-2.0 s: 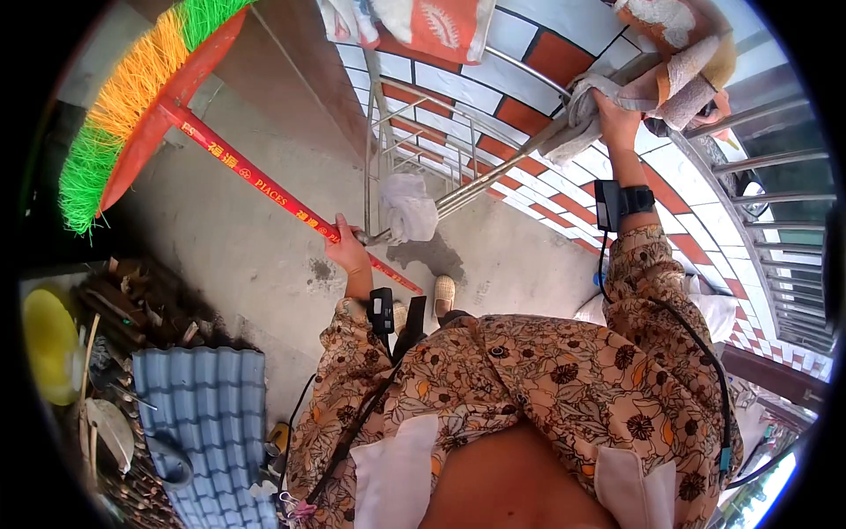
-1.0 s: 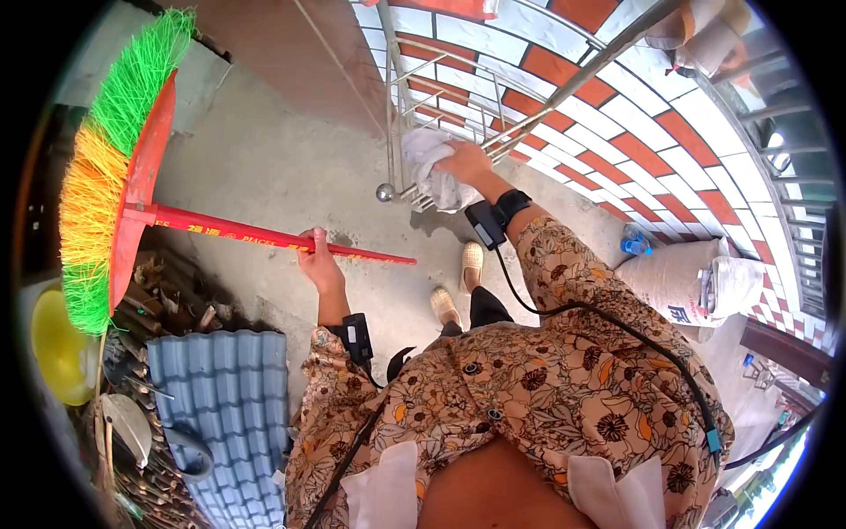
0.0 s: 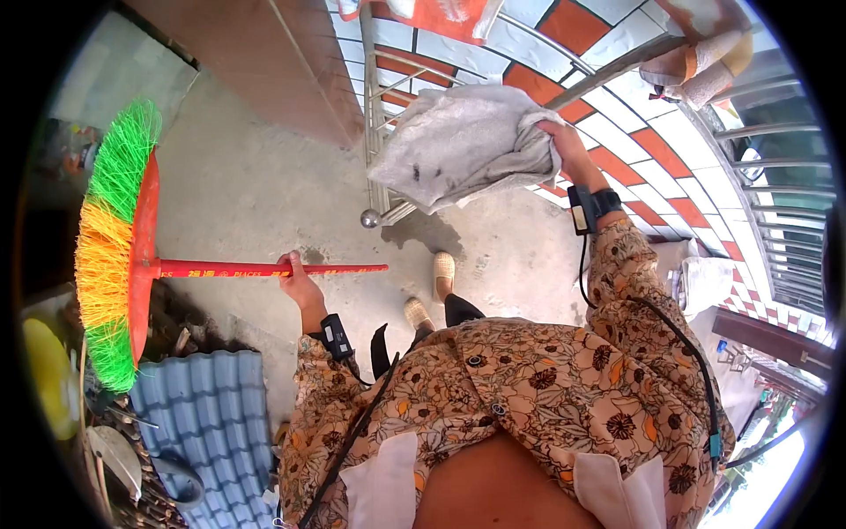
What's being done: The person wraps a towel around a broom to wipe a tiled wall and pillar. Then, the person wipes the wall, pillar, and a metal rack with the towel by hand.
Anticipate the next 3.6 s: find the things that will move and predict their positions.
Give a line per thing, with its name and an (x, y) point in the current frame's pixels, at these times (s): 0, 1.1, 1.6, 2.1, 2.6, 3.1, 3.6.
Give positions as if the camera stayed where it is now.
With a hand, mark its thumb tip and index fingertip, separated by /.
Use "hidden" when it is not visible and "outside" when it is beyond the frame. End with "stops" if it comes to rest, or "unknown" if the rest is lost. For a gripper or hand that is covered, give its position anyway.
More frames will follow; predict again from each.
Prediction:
red-handled broom with green and yellow bristles: (192, 270) (234, 313) (241, 325) (214, 339) (250, 161) (203, 188) (127, 299)
grey-white towel: (465, 145) (379, 158) (379, 84) (387, 116) (355, 134) (331, 124) hidden
left hand: (293, 253)/(295, 254) (285, 280)/(286, 284) (288, 301)/(291, 303) (266, 284)/(269, 287) (278, 180)/(275, 184) (234, 192)/(231, 194) (148, 289)/(147, 290)
right hand: (540, 122)/(534, 121) (388, 191)/(379, 176) (375, 86)/(369, 68) (374, 95)/(363, 82) (360, 164)/(347, 149) (322, 150)/(315, 126) unknown

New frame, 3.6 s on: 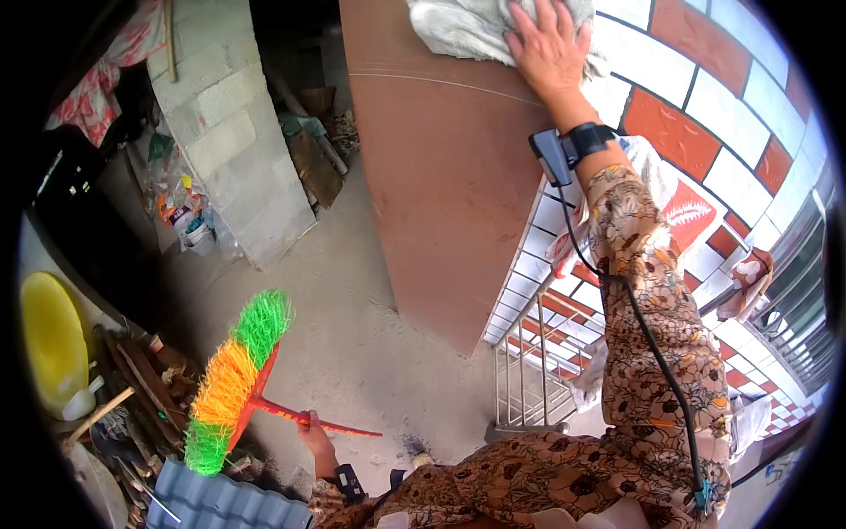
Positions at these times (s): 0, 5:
red-handled broom with green and yellow bristles: (275, 409) (319, 187)
left hand: (313, 412)/(310, 413) (330, 213)/(321, 208)

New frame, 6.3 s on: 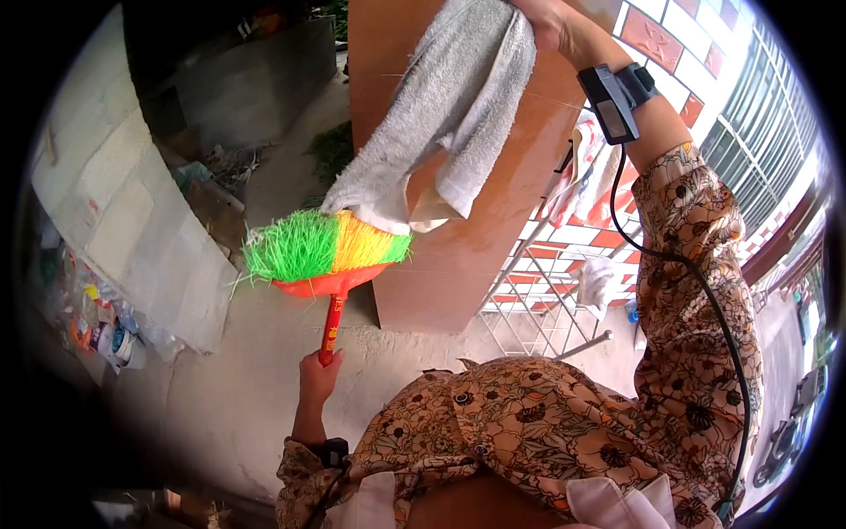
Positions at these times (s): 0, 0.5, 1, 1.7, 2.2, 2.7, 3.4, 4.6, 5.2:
red-handled broom with green and yellow bristles: (334, 315) (346, 344) (388, 298) (333, 289) (359, 259) (444, 310) (449, 324) (456, 160) outside
grey-white towel: (443, 112) (478, 135) (416, 206) (370, 186) (361, 159) (515, 249) (444, 215) (476, 66) hidden
left hand: (340, 353)/(330, 365) (353, 394)/(340, 406) (395, 344)/(378, 353) (352, 313)/(343, 331) (382, 283)/(368, 303) (439, 339)/(422, 346) (455, 343)/(438, 351) (479, 203)/(462, 220) (580, 62)/(560, 57)
right hand: outside (477, 22)/(476, 48) (540, 272)/(503, 249) (501, 87)/(485, 93) (520, 122)/(518, 122) (440, 198)/(445, 212) (372, 97)/(368, 109) (596, 226)/(605, 210) (607, 52)/(597, 64)

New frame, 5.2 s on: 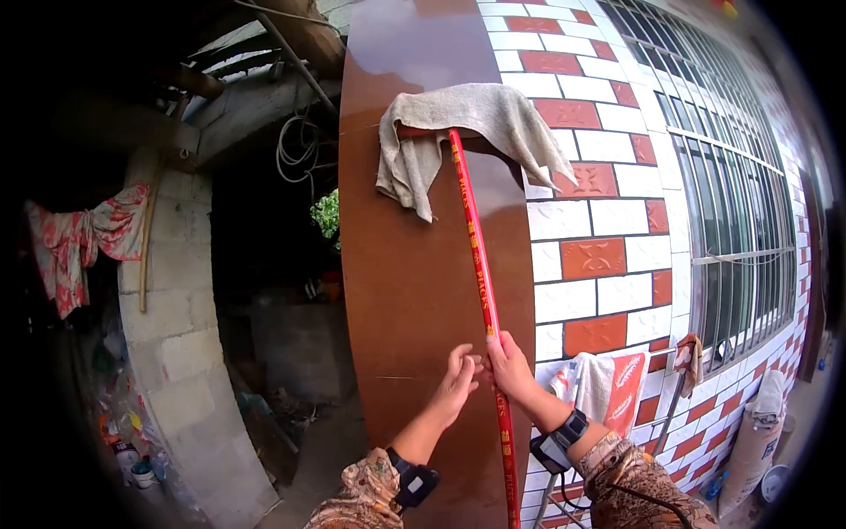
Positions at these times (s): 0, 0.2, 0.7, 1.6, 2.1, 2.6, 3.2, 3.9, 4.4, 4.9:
red-handled broom with green and yellow bristles: (475, 231) (442, 161) (390, 251) (441, 136) (503, 337) (517, 303) (505, 477) outside (407, 493) outside
grey-white towel: (469, 112) (431, 54) (381, 118) (418, 38) (515, 215) (468, 208) (505, 401) (475, 507) (443, 423) (442, 524)
left hand: (464, 357)/(472, 350) (473, 366)/(485, 368) (420, 461)/(408, 471) (449, 328)/(441, 343) outside (541, 478)/(528, 484) outside outside outside outside
right hand: (490, 336)/(490, 347) (441, 178)/(445, 196) (382, 317)/(392, 321) (447, 159)/(452, 176) (465, 428)/(478, 423) (499, 249)/(510, 245) (495, 481)/(502, 470) outside/(468, 527) (416, 450)/(420, 448) outside

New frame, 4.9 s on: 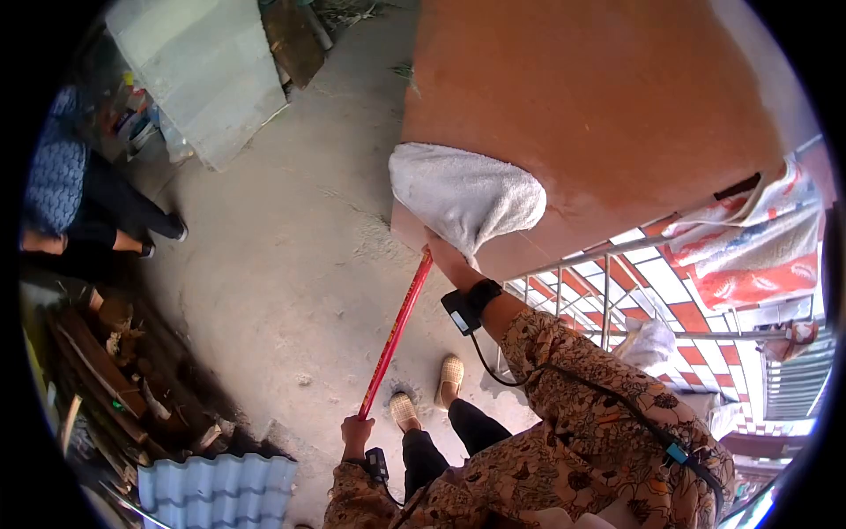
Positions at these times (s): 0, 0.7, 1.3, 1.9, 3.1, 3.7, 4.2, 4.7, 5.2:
red-handled broom with green and yellow bristles: (415, 288) (469, 310) (435, 343) (402, 283) (453, 323) (388, 263) (379, 290) (427, 321) (471, 331)
grey-white towel: (465, 192) (547, 228) (478, 264) (472, 190) (518, 257) (466, 203) (423, 243) (476, 279) (550, 274)
left hand: (374, 418)/(365, 418) (405, 409)/(396, 409) (385, 459)/(381, 460) (343, 444)/(341, 445) (341, 423)/(340, 430) (314, 397)/(316, 407) (305, 380)/(307, 384) (333, 372)/(330, 376) (335, 430)/(333, 433)
right hand: (428, 225)/(430, 234) (498, 258)/(497, 257) (449, 290)/(453, 290) (421, 206)/(421, 216) (480, 271)/(482, 271) (395, 209)/(394, 215) (397, 259)/(400, 261) (460, 297)/(462, 298) (506, 297)/(507, 305)

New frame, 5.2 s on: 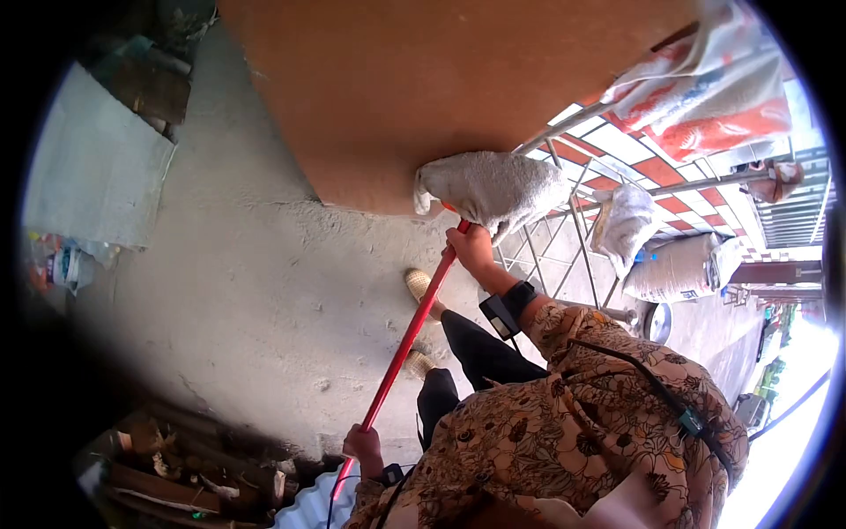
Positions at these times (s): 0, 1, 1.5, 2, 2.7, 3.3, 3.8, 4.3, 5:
red-handled broom with green and yellow bristles: (438, 278) (530, 242) (524, 231) (489, 136) (315, 365) (295, 314) (287, 264) (284, 96) (223, 171)
grey-white towel: (492, 185) (763, 237) (784, 302) (718, 350) hidden (612, 51) (630, 16) outside (646, 39)
left hand: (367, 427)/(367, 431) (500, 329)/(479, 337) (536, 316)/(518, 319) (529, 205)/(517, 218) (372, 352)/(372, 367) (358, 325)/(366, 345) unknown
right hand: (456, 231)/(460, 237) (772, 280)/(770, 262) (790, 315)/(788, 303) (735, 356)/(729, 346) unknown

